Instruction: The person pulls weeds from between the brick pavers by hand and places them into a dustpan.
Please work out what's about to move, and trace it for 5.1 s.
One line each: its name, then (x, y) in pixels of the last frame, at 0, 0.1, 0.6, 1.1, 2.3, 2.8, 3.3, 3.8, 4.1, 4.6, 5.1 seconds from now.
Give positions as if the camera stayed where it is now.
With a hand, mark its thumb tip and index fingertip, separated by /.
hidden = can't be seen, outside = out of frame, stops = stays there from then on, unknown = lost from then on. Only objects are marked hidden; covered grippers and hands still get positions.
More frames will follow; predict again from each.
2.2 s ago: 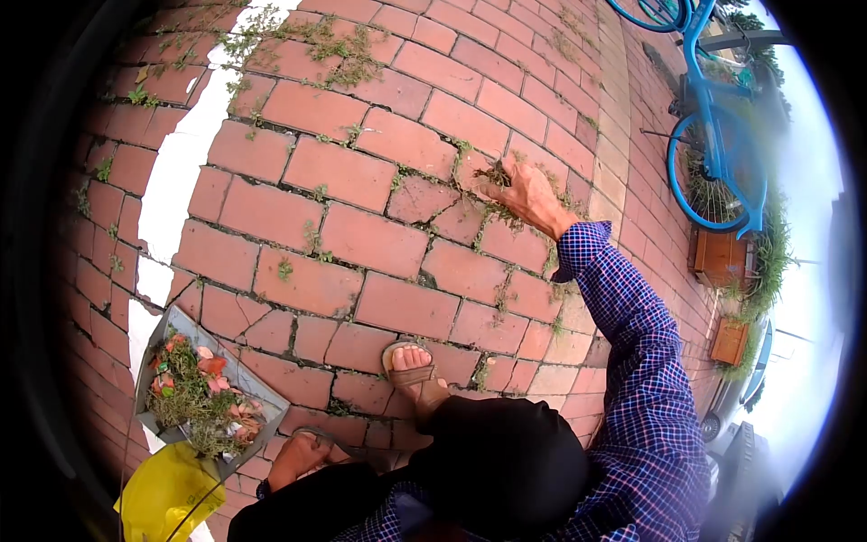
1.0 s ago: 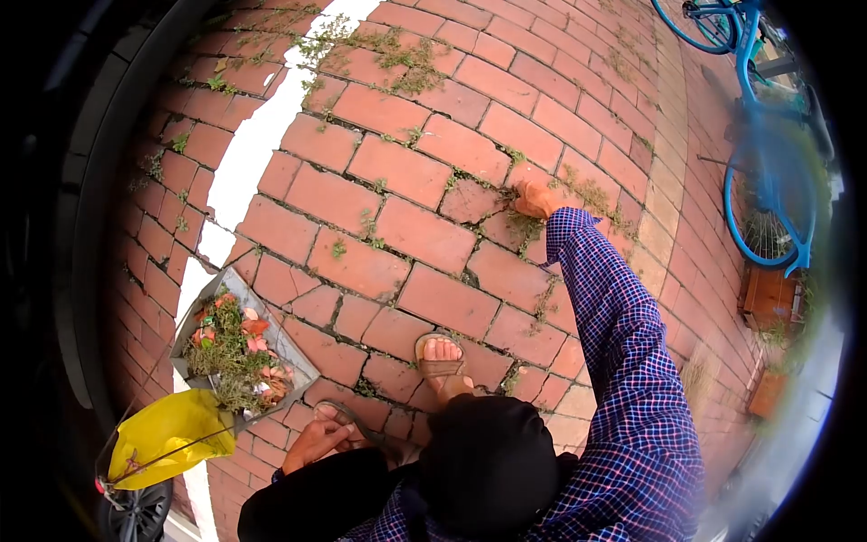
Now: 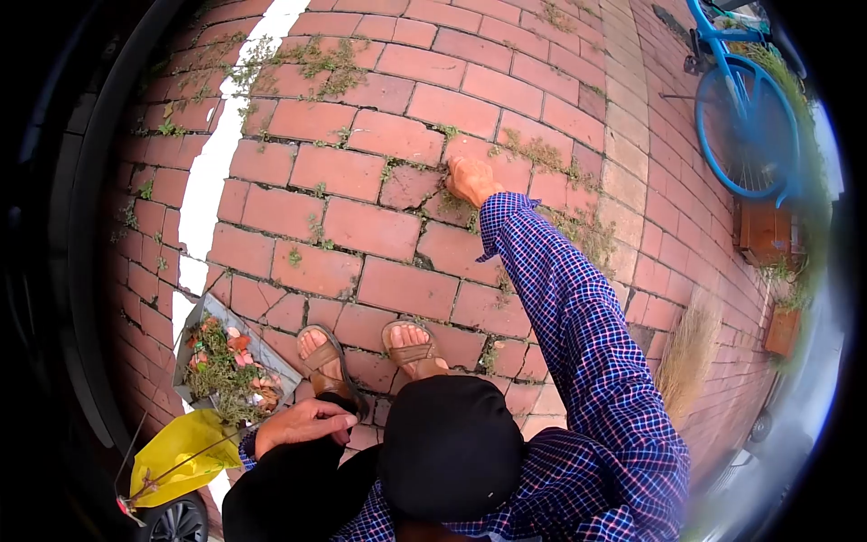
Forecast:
small bunch of green weeds: (452, 198) (454, 199) (462, 202) (516, 271) (491, 288) (495, 276) (495, 270) (497, 270) (497, 272) (500, 278) (493, 286)
left hand: (352, 419)/(352, 427) (352, 419)/(351, 428) (344, 403)/(341, 412) (348, 395)/(340, 398) (343, 378)/(336, 376) (339, 358)/(332, 356) (338, 364)/(325, 361) (333, 362)/(322, 353) (330, 360)/(321, 356) (329, 356)/(319, 360) (332, 354)/(315, 361)
right hand: (455, 173)/(454, 172) (457, 174)/(455, 173) (457, 184)/(462, 181) (519, 248)/(533, 252) (506, 267)/(510, 261) (504, 259)/(506, 262) (503, 265)/(506, 267) (509, 262)/(511, 267) (504, 263)/(511, 268) (507, 273)/(517, 270) (505, 271)/(508, 278)

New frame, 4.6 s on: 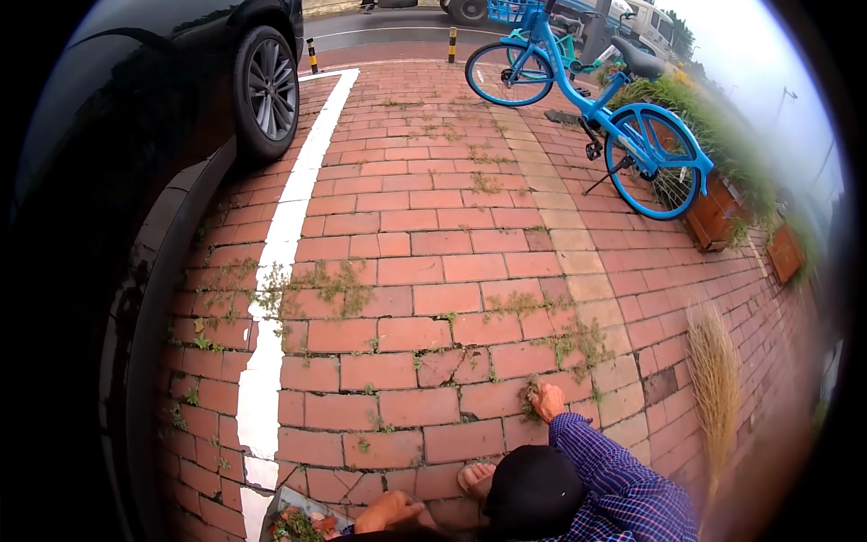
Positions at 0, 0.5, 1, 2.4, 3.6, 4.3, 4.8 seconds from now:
large bunch of green weeds: (339, 287) (339, 287) (339, 287) (339, 287) (339, 287) (339, 287) (316, 310)
left hand: (421, 505)/(411, 513) (423, 503)/(410, 513) (420, 501)/(411, 507) (375, 449)/(371, 450) (262, 379)/(248, 369) stops
right hand: (533, 396)/(539, 391) (530, 396)/(535, 401) (514, 390)/(511, 395) (454, 481)/(454, 481) (262, 334)/(251, 324) (286, 321)/(282, 309) (276, 314)/(278, 306)

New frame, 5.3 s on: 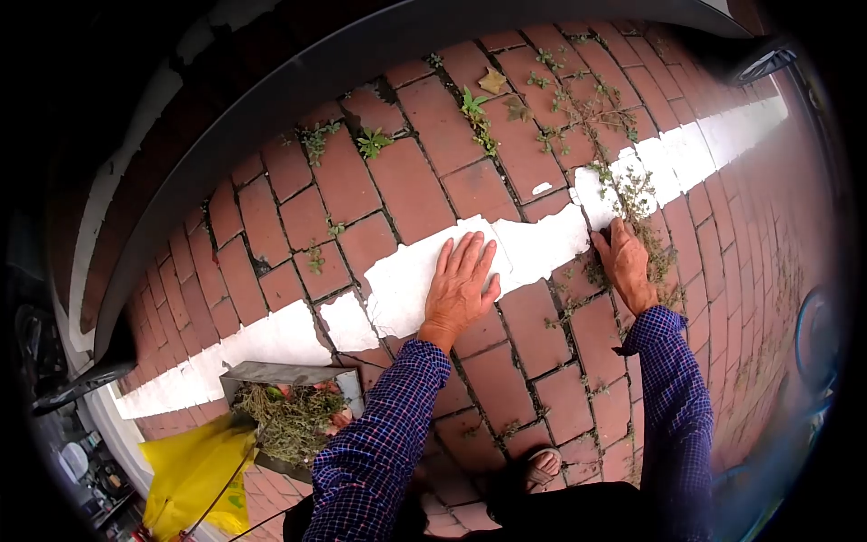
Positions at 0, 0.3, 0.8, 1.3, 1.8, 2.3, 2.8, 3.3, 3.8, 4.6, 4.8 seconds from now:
large bunch of green weeds: (601, 264) (596, 265) (597, 266) (598, 263) (601, 264) (596, 263) (558, 288) (535, 156) (565, 166) (570, 172) (579, 174)
right hand: (598, 234)/(613, 234) (596, 240)/(609, 239) (596, 235)/(601, 233) (596, 241)/(608, 241) (598, 242)/(612, 242) (594, 240)/(603, 246) (546, 240)/(555, 234) (548, 118)/(549, 104) (585, 130)/(592, 113) (578, 127)/(596, 121) (578, 129)/(591, 125)

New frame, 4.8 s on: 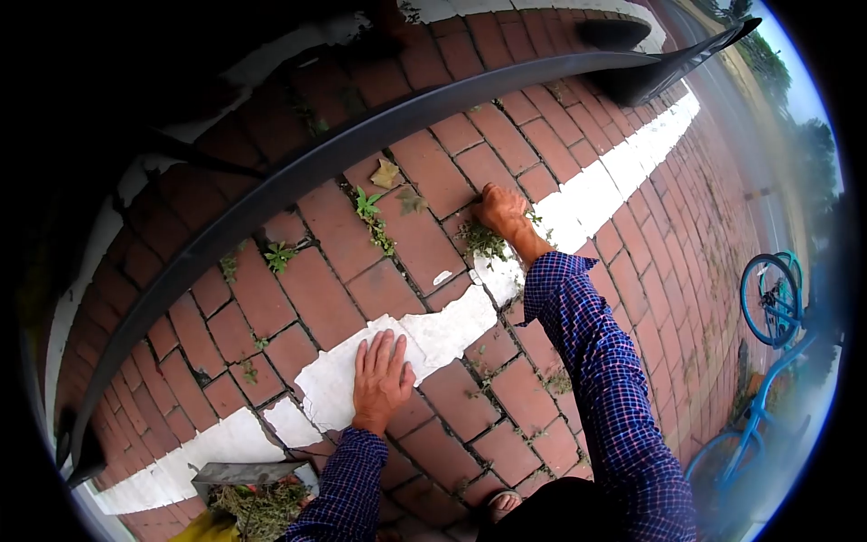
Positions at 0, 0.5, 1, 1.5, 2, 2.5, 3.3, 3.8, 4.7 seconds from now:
large bunch of green weeds: (484, 238) (492, 228) (494, 233) (495, 240) (563, 327) (517, 313) (533, 304) (522, 301) (532, 309)
right hand: (472, 208)/(486, 199) (479, 197)/(492, 193) (480, 196)/(484, 202) (490, 203)/(498, 210) (548, 306)/(551, 295) (516, 292)/(521, 281) (539, 279)/(542, 277) stops

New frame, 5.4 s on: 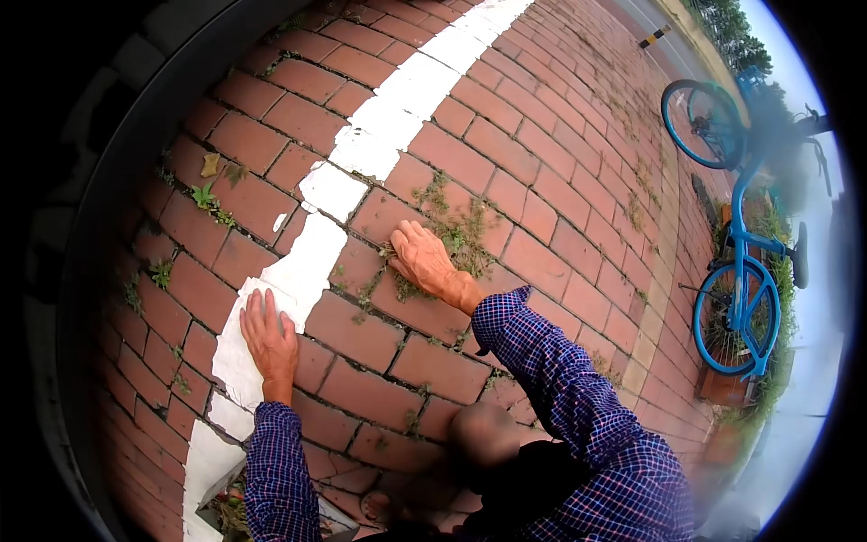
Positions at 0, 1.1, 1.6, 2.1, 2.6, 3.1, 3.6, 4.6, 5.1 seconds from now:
large bunch of green weeds: (406, 275) (447, 251) (438, 236) (447, 265) (464, 270) (470, 271) (462, 267) (473, 262) (473, 261)
right hand: (395, 259)/(402, 246) (432, 224)/(441, 214) (427, 191)/(436, 203) (447, 243)/(451, 234) (466, 246)/(483, 231) (466, 245)/(479, 240) (467, 238)/(476, 236) (466, 247)/(479, 240) (471, 245)/(472, 241)

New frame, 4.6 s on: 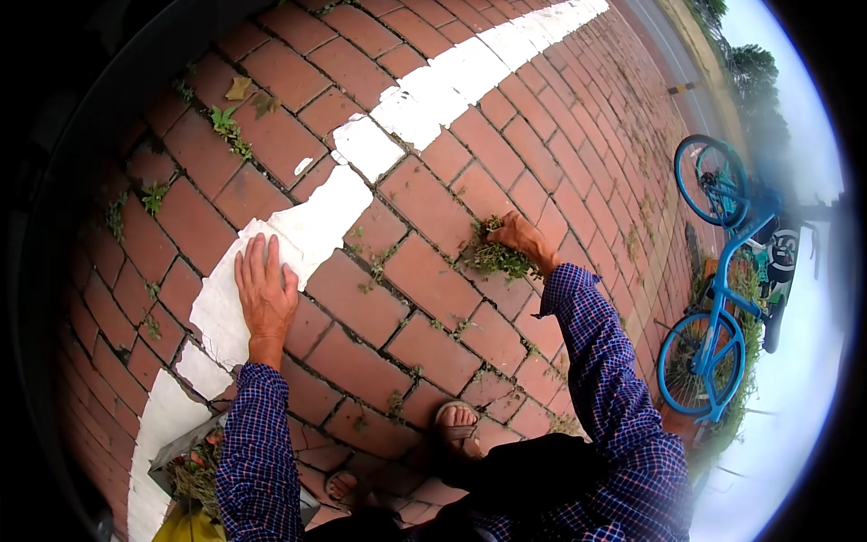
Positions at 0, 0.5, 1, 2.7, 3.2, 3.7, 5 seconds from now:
metal dustpan with long handle and yellow bag: (194, 467) (194, 467) (194, 467) (238, 504) (303, 522) (397, 531) (542, 429)
large bunch of green weeds: (496, 253) (497, 252) (498, 245) (564, 437) stops
right hand: (486, 237)/(497, 233) (491, 236)/(492, 232) (497, 218)/(495, 221) (412, 455)/(417, 451) unknown

